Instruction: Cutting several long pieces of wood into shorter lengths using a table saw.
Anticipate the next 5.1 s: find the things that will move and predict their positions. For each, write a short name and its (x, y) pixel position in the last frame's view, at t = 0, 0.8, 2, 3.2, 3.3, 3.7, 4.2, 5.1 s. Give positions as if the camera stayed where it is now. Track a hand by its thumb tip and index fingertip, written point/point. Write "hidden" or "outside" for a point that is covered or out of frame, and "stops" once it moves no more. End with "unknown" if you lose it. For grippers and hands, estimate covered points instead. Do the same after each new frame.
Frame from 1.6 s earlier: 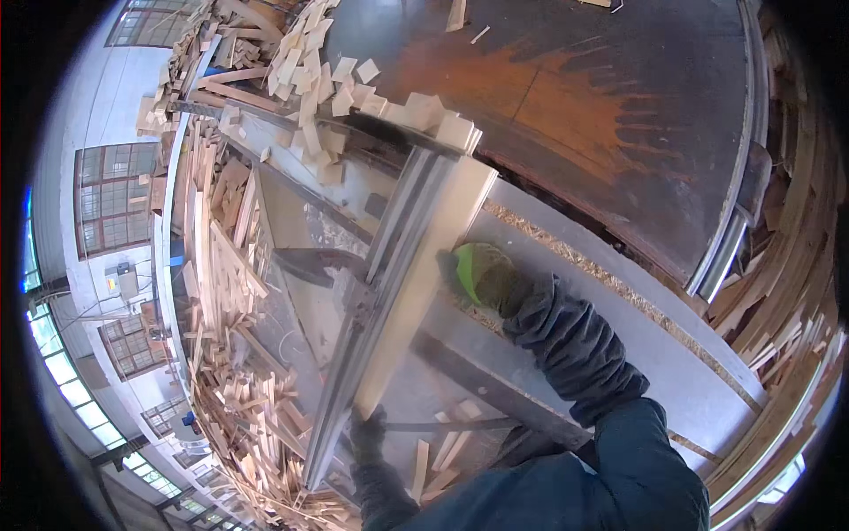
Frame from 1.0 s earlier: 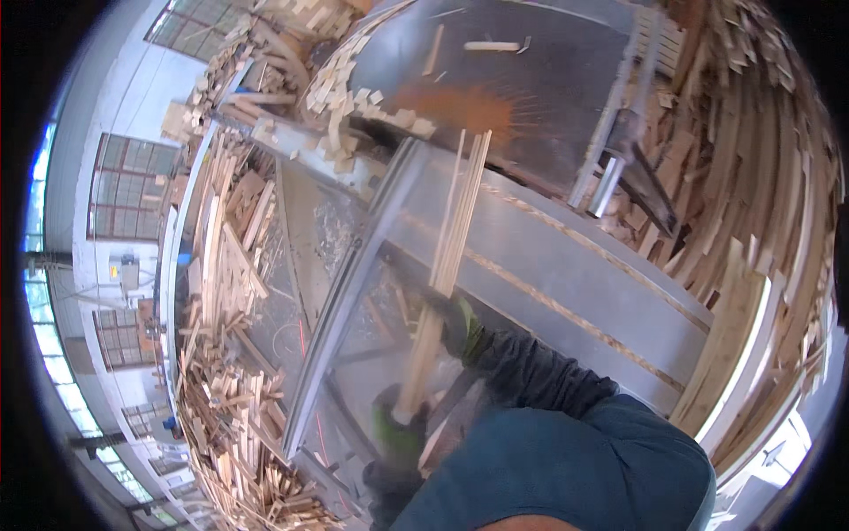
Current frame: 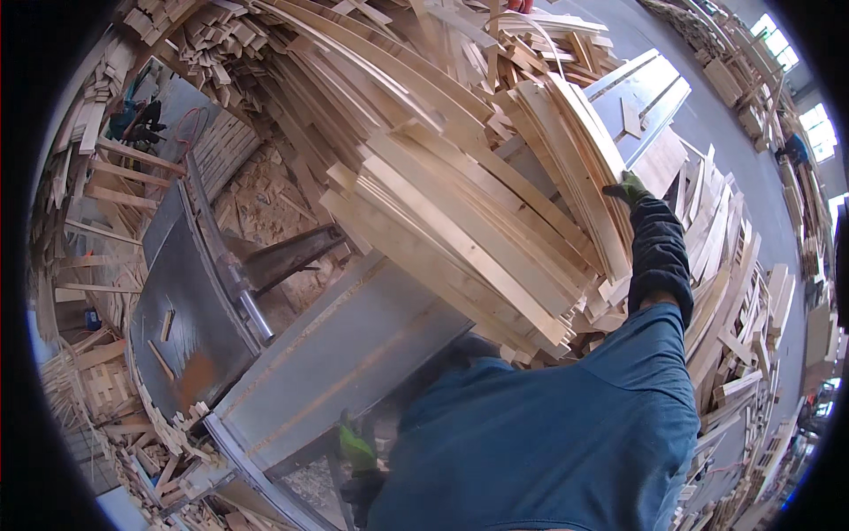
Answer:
bundle of pale wooden slats: (594, 166) (548, 225) (548, 225) hidden hidden hidden hidden hidden
bundle of pale wooden slats: hidden (277, 397) (204, 478) (192, 454) (202, 464) (201, 494) (162, 506) (209, 497)
left hand: (374, 419)/(352, 408) (287, 412)/(285, 373) (224, 469)/(219, 456) (204, 476)/(202, 451) (205, 481)/(207, 457) (200, 496)/(189, 475) (181, 516)/(166, 496) (248, 488)/(219, 468)
right hand: (609, 188)/(621, 175) (372, 401)/(373, 396) (394, 349)/(403, 326) (265, 485)/(251, 468) (267, 491)/(252, 466) (309, 407)/(315, 384) (375, 371)/(380, 347) (214, 530)/(187, 510)

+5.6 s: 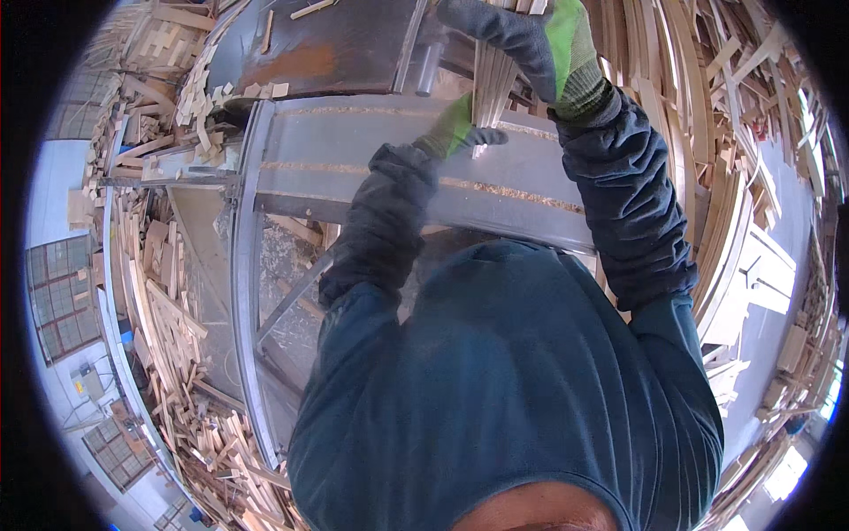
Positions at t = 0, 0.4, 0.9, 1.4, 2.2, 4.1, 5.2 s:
bundle of pale wooden slats: (495, 66) (512, 60) (493, 45) (596, 16) (349, 182) (318, 154) (288, 158)
left hand: (510, 142)/(504, 93) (523, 139)/(519, 104) (508, 114)/(506, 92) (529, 163)/(509, 116) (339, 220)/(309, 207) (301, 264)/(308, 253) (259, 213)/(249, 215)
right hand: (452, 11)/outside (496, 1)/outside (434, 21)/outside outside (365, 133)/(361, 141) (323, 151)/(324, 155) (323, 85)/(318, 96)

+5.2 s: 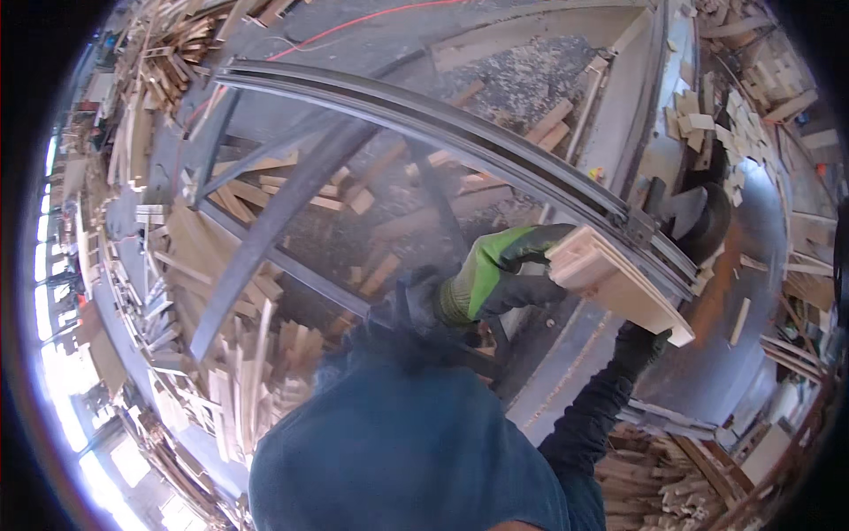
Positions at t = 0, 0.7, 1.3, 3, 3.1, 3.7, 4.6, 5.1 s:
bundle of pale wooden slats: (621, 285) outside outside (644, 250) (644, 249) (642, 249) (652, 239) (656, 236)
sliding saw table with metal fence: (570, 365) (570, 365) (570, 365) (570, 365) (570, 365) (582, 311) (595, 306) (596, 305)
right hand: (675, 334)/(668, 307) (655, 460)/(672, 432) (661, 488)/(669, 466) (685, 292)/(669, 294) (686, 293)/(670, 293) (686, 291)/(674, 291) (693, 282)/(675, 285) (695, 280)/(676, 285)

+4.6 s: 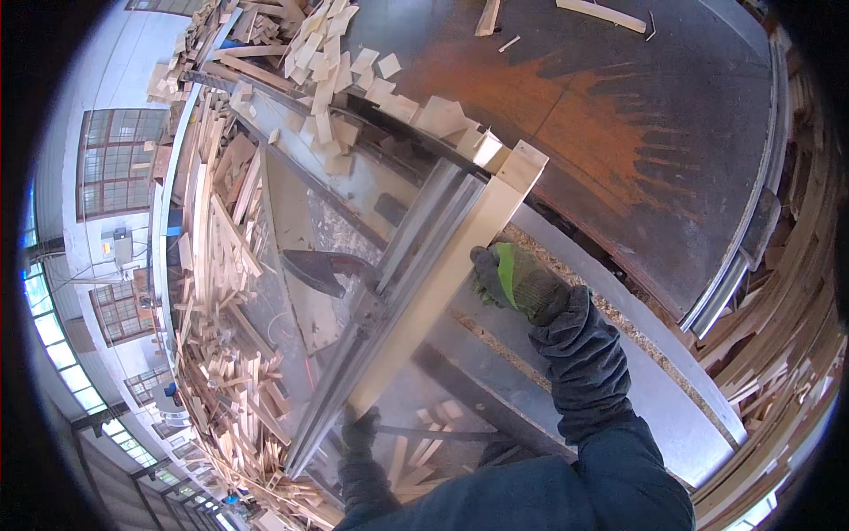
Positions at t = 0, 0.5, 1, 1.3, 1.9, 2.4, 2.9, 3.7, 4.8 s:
bundle of pale wooden slats: (440, 283) (437, 274) (435, 271) (432, 272) (433, 271) (424, 282) (413, 295) (408, 293) (400, 288)
sliding saw table with metal fence: (557, 325) (556, 324) (560, 320) (558, 319) (557, 318) (553, 323) (546, 339) (541, 338) (533, 325)
left hand: (350, 405)/(365, 398) (348, 400)/(363, 392) (348, 398)/(362, 391) (344, 400)/(364, 394) (345, 396)/(363, 390) (342, 399)/(356, 391) (335, 406)/(350, 397) (332, 403)/(347, 395) (329, 396)/(340, 387)
right hand: (479, 252)/(491, 280) (477, 245)/(491, 279) (474, 239)/(488, 275) (471, 241)/(486, 275) (471, 241)/(487, 274) (463, 248)/(479, 276) (451, 262)/(465, 292) (450, 251)/(460, 286) (444, 235)/(455, 269)

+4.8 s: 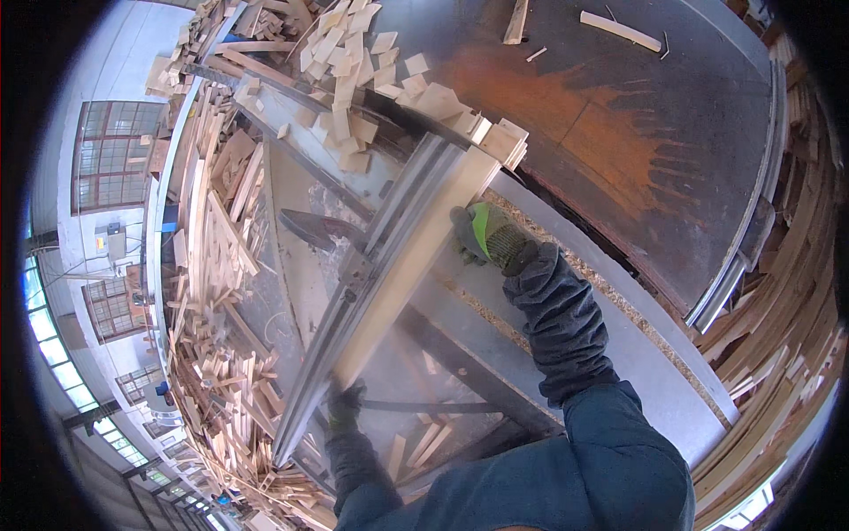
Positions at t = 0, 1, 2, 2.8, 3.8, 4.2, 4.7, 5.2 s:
bundle of pale wooden slats: (413, 265) (425, 389) hidden hidden hidden hidden hidden hidden
single long wooden slat: hidden hidden hidden hidden (675, 376) (677, 343) (663, 325) (660, 303)
sliding saw table with metal fence: (537, 292) (582, 287) (582, 287) (582, 287) (580, 413) (571, 383) (567, 370) (577, 362)
stack of short wood offcuts: (504, 142) (504, 142) (504, 142) (504, 142) (504, 142) (504, 142) (504, 142) (519, 192)
left hand: (338, 376)/(349, 369) (362, 495)/(368, 481) outside outside (358, 460)/(338, 452) (326, 406)/(331, 397) (324, 399)/(331, 394) (334, 391)/(340, 388)
right hand: (458, 209)/(467, 243) (446, 468)/(450, 454) unknown

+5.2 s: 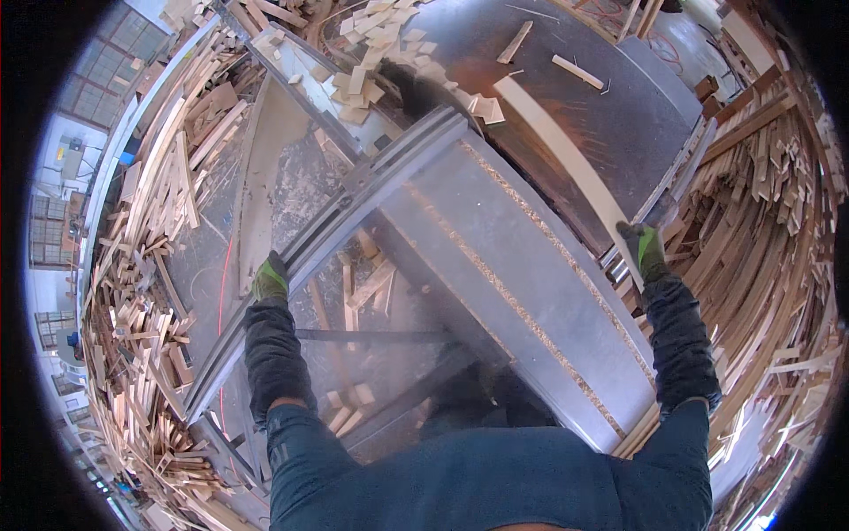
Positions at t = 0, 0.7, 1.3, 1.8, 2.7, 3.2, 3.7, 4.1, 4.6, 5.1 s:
single long wooden slat: (580, 169) (568, 143) (573, 167) (566, 156) (531, 100) (629, 87) (677, 239) (628, 345) (679, 414) (675, 438)
sliding saw table with metal fence: (511, 262) (501, 258) (506, 257) (507, 253) (500, 249) (507, 269) (537, 295) stops
stack of short wood offcuts: (488, 110) (453, 71) (453, 71) (453, 71) (453, 71) (453, 71) hidden hidden hidden hidden
left hand: (282, 252)/(284, 260) (272, 256)/(274, 267) (276, 255)/(278, 265) (276, 256)/(279, 267) (276, 256)/(277, 264) (277, 269)/(278, 274) (328, 275)/(333, 265) (634, 333)/(647, 314) (680, 431)/(683, 390) (675, 450)/(682, 414)
right hand: (629, 231)/(633, 244) (623, 198)/(627, 212) (640, 218)/(650, 226) (634, 202)/(649, 212) (609, 136)/(631, 144) (682, 153)/(681, 164) (651, 360)/(645, 359) (614, 432)/(606, 415) (658, 447)/(676, 451) (659, 450)/(675, 453)

